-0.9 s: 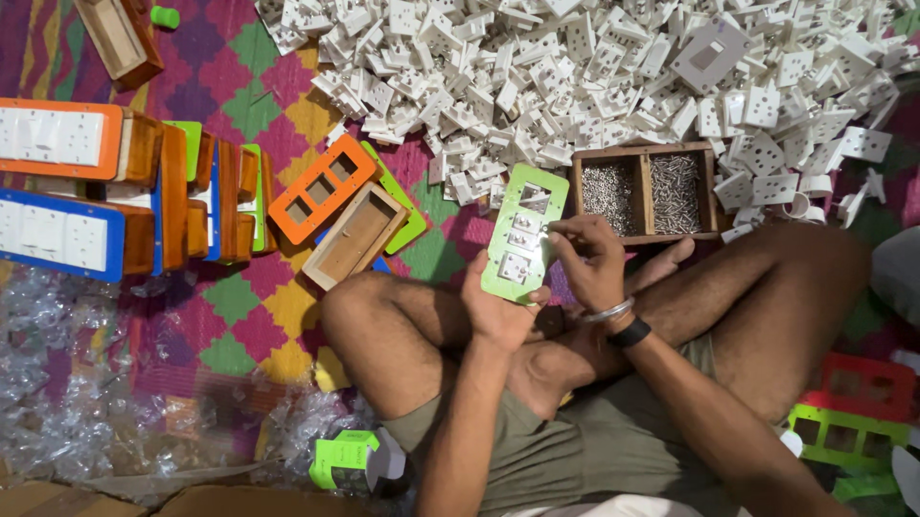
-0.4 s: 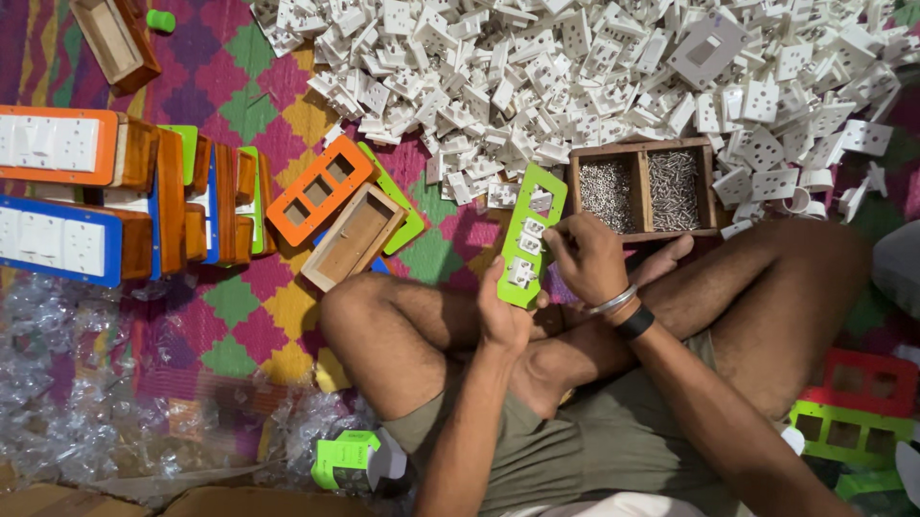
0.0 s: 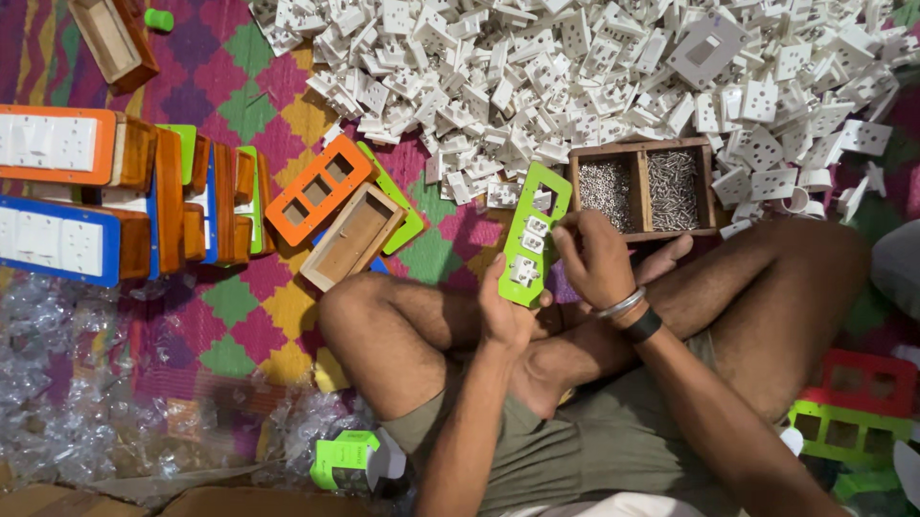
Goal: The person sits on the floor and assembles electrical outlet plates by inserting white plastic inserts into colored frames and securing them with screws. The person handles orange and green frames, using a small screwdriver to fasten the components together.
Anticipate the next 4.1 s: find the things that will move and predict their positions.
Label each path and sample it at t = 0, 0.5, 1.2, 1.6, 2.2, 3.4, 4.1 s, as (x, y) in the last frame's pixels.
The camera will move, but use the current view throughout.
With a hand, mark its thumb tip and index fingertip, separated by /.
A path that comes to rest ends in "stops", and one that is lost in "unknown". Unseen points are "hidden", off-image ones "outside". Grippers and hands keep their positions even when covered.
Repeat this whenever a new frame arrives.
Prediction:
left hand: (498, 256)/(529, 250) (483, 247)/(518, 230) (498, 248)/(534, 231) (510, 251)/(542, 237) (512, 248)/(541, 238) (518, 255)/(546, 247) (523, 257)/(543, 237)
right hand: (562, 228)/(569, 232) (569, 235)/(552, 227) (603, 215)/(610, 216) (592, 213)/(602, 211) (589, 207)/(591, 202) (556, 232)/(560, 228) (555, 233)/(561, 224)

